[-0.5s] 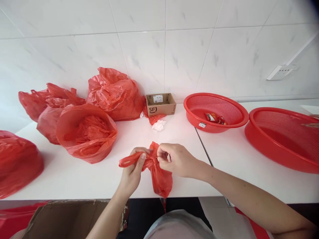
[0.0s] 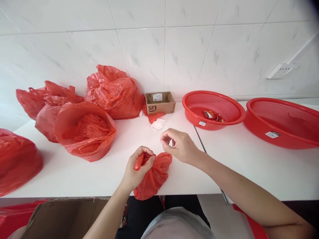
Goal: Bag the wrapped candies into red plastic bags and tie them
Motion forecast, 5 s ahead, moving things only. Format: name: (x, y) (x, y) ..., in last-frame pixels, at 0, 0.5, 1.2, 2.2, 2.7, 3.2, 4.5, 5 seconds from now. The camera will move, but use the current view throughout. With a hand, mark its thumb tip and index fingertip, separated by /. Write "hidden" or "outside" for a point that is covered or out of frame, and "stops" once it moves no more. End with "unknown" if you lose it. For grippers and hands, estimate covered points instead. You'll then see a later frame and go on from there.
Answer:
red plastic bag: (153, 175) (151, 178) (147, 177) outside hidden hidden hidden hidden
red plastic bag: hidden hidden hidden hidden hidden hidden (100, 112) (171, 131)
red plastic bag: hidden hidden hidden hidden hidden hidden (90, 134) (119, 143)
left hand: (153, 156)/(151, 156) (152, 162)/(149, 146) (129, 153)/(130, 161) outside (55, 205)/(58, 203) (94, 119)/(91, 120) (87, 134)/(90, 133) (122, 144)/(121, 144)
right hand: (164, 144)/(163, 146) (154, 161)/(153, 159) (159, 167)/(157, 170) (163, 177)/(162, 180) (163, 177)/(161, 179) (163, 176)/(161, 179) (156, 167)/(155, 166) (181, 132)/(181, 133)

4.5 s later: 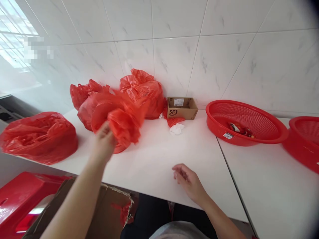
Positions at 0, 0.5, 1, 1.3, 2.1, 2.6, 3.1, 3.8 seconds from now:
red plastic bag: (134, 110) (195, 137) (196, 147) (184, 162) (183, 163) (185, 172) (194, 156) (193, 164)
red plastic bag: (122, 127) (142, 140) (122, 121) stops
left hand: (122, 127)/(123, 126) (147, 142)/(145, 142) (121, 120)/(107, 107) (181, 154)/(180, 150) (161, 152)/(160, 155) (168, 160)/(173, 155) (161, 165)/(155, 172) (174, 159)/(179, 158)
right hand: (176, 171)/(173, 170) (207, 140)/(205, 142) (206, 151)/(205, 151) (188, 166)/(189, 167) (199, 157)/(193, 156) (187, 178)/(182, 179) (205, 157)/(203, 155) (193, 183)/(184, 172)

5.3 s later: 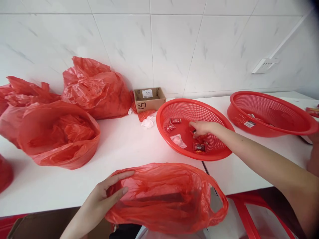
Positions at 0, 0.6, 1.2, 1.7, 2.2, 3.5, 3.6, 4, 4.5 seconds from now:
red plastic bag: (163, 198) (154, 184) (161, 181) (158, 180) (155, 179) (156, 176) (156, 176) (157, 179) (155, 173)
red, black and yellow candy packet: (193, 129) (155, 180) (161, 171) stops
small red wrapped candies: (173, 124) (173, 124) (170, 127) (142, 161) (143, 169) stops
pink and dark red wrapped candies: (178, 141) (178, 141) (178, 141) (178, 141) (178, 141) (201, 136) (200, 133) (144, 170) (144, 170)
small orange wrapped candy: (200, 152) (200, 152) (200, 152) (200, 152) (200, 152) (200, 152) (200, 152) (200, 152) (191, 138)
left hand: (127, 185)/(134, 173) (132, 174)/(131, 155) (129, 174)/(129, 155) (130, 170)/(128, 152) (128, 173)/(127, 154) (129, 171)/(126, 154) (129, 171)/(126, 154) (132, 169)/(125, 150) (131, 167)/(127, 150)
right hand: (194, 138)/(189, 129) (159, 184)/(153, 180) (169, 132)/(167, 126) (141, 171)/(151, 165) (146, 157)/(137, 156) (198, 141)/(199, 136) (196, 139)/(197, 134) (141, 160)/(141, 145) (193, 135)/(194, 135)

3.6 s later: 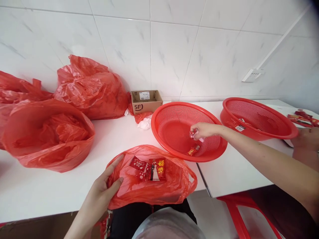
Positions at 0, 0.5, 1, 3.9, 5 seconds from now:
red plastic bag: (152, 178) (153, 181) (151, 175) (125, 171) (120, 177)
red, black and yellow candy packet: (158, 169) (158, 169) (158, 169) (137, 164) hidden
small red wrapped candies: (141, 167) (141, 167) (141, 167) (114, 172) hidden
pink and dark red wrapped candies: (196, 135) (141, 171) (141, 171) (107, 181) hidden
small orange wrapped candy: (193, 151) (193, 151) (188, 140) hidden hidden
right hand: (192, 141)/(193, 137) (138, 161)/(138, 147) (189, 137)/(190, 137) (176, 133)/(175, 132) (126, 158)/(122, 150)

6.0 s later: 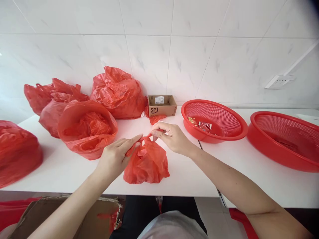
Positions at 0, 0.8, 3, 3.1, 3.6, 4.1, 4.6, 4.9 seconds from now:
red plastic bag: (147, 163) (150, 176) outside outside outside outside hidden hidden
red plastic bag: hidden hidden hidden hidden hidden (95, 125) (150, 166) (161, 161)
left hand: (135, 147)/(141, 138) (153, 148)/(149, 160) outside unknown
right hand: (153, 131)/(153, 137) (150, 139)/(147, 135) (161, 186)/(161, 189) (161, 186)/(160, 189) (159, 186)/(158, 189) (161, 188)/(158, 191) (156, 166)/(155, 157) (180, 150)/(178, 154)

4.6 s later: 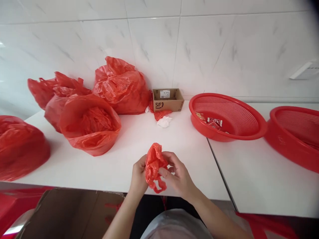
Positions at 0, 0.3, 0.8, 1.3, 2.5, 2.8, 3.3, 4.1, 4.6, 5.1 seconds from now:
red plastic bag: (156, 166) (167, 161) (171, 152) (185, 163) (171, 165) (170, 169) (170, 170) (169, 176) (171, 177) (162, 172)
red plastic basket: (227, 118) (227, 118) (227, 118) (227, 118) (227, 118) (227, 118) (227, 118) (217, 131) (220, 131) (229, 129)
red and gold candy packets: (201, 117) (201, 117) (201, 117) (201, 117) (201, 117) (201, 117) (201, 117) (194, 126) (194, 115) (174, 166)
left hand: (155, 159)/(155, 166) (142, 154)/(141, 167) (166, 158)/(163, 153) (150, 165)/(143, 148) (132, 161)/(134, 149) (150, 163)/(156, 152) (140, 160)/(138, 157) (146, 167)/(143, 163) (142, 164)/(141, 163) (139, 160)/(138, 148)
right hand: (162, 167)/(161, 157) (189, 150)/(186, 153) (186, 153)/(189, 158) (204, 141)/(207, 141) (203, 152)/(200, 146) (193, 150)/(189, 143) (194, 171)/(183, 156) (193, 136)/(189, 119) (192, 119)/(191, 118) (181, 148)/(175, 133)

